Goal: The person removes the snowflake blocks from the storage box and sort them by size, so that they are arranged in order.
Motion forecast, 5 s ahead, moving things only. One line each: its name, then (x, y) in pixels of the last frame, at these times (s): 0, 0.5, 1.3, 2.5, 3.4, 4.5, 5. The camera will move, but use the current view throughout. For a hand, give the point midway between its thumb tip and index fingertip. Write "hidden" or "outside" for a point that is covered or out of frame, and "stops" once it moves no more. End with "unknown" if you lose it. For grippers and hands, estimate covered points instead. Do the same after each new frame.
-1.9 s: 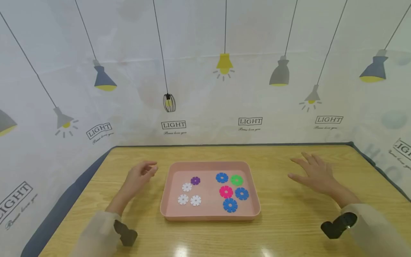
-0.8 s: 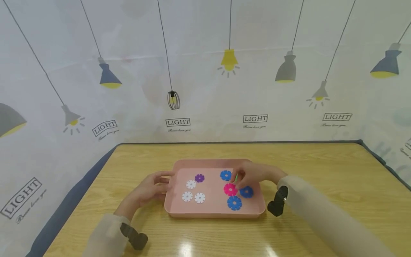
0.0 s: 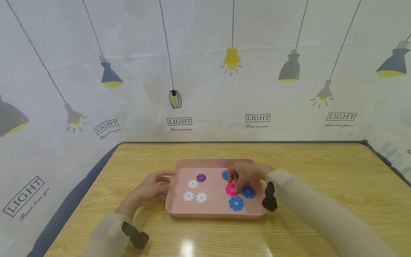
large pink snowflake block: (232, 189) (232, 189) (257, 173) (270, 189) stops
right hand: (230, 184) (231, 184) (256, 169) (267, 183) (243, 178) (232, 198) (233, 199)

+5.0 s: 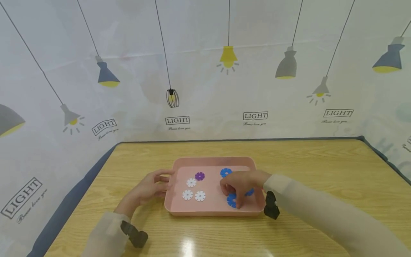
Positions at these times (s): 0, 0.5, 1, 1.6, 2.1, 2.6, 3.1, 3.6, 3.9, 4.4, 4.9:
large blue snowflake block: (234, 200) (234, 199) (245, 184) (280, 183) (283, 186) stops
right hand: (231, 197) (232, 195) (241, 181) (274, 177) (277, 180) (276, 181) (262, 171) (238, 168) (229, 166) (226, 168) (225, 170)

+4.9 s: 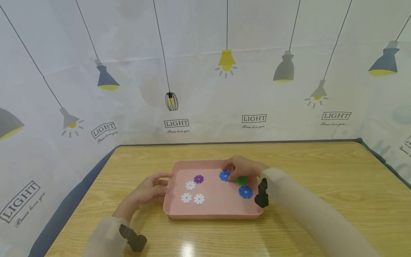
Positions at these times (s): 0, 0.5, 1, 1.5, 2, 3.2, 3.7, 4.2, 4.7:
large blue snowflake block: (225, 176) (225, 178) (227, 178) (254, 170) (289, 181) (299, 191) stops
right hand: (224, 173) (224, 174) (228, 172) (253, 167) (285, 176) (292, 183) (270, 178) (245, 171) (239, 182)

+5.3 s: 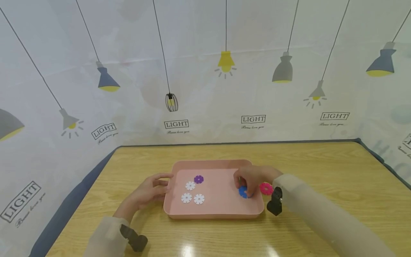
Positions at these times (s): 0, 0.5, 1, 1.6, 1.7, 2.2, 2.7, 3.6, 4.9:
large blue snowflake block: (245, 192) (243, 188) (262, 176) (313, 186) (317, 189) stops
right hand: (241, 188) (239, 184) (258, 173) (305, 180) (308, 182) (308, 185) (292, 175) (238, 170) (237, 177)

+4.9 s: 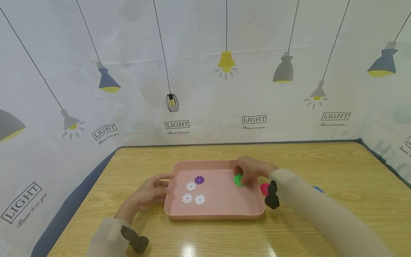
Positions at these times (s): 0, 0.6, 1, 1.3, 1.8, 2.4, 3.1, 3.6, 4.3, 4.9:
large green snowflake block: (239, 180) (252, 172) (295, 173) (326, 185) (334, 194) stops
right hand: (238, 177) (250, 168) (288, 169) (318, 178) (326, 187) (310, 177) (234, 174) (208, 189) (201, 194) (205, 190)

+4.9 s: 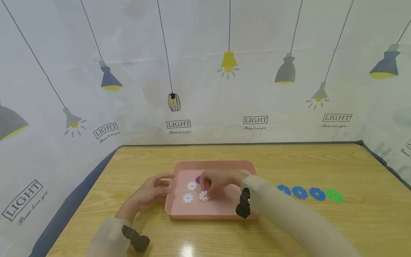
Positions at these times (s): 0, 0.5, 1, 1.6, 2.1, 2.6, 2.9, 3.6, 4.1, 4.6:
small white snowflake block: (204, 196) (240, 178) (314, 181) (349, 193) stops
right hand: (206, 190) (242, 174) (310, 176) (343, 186) (342, 190) (334, 182) (302, 172) (237, 170) (210, 173) (202, 174)

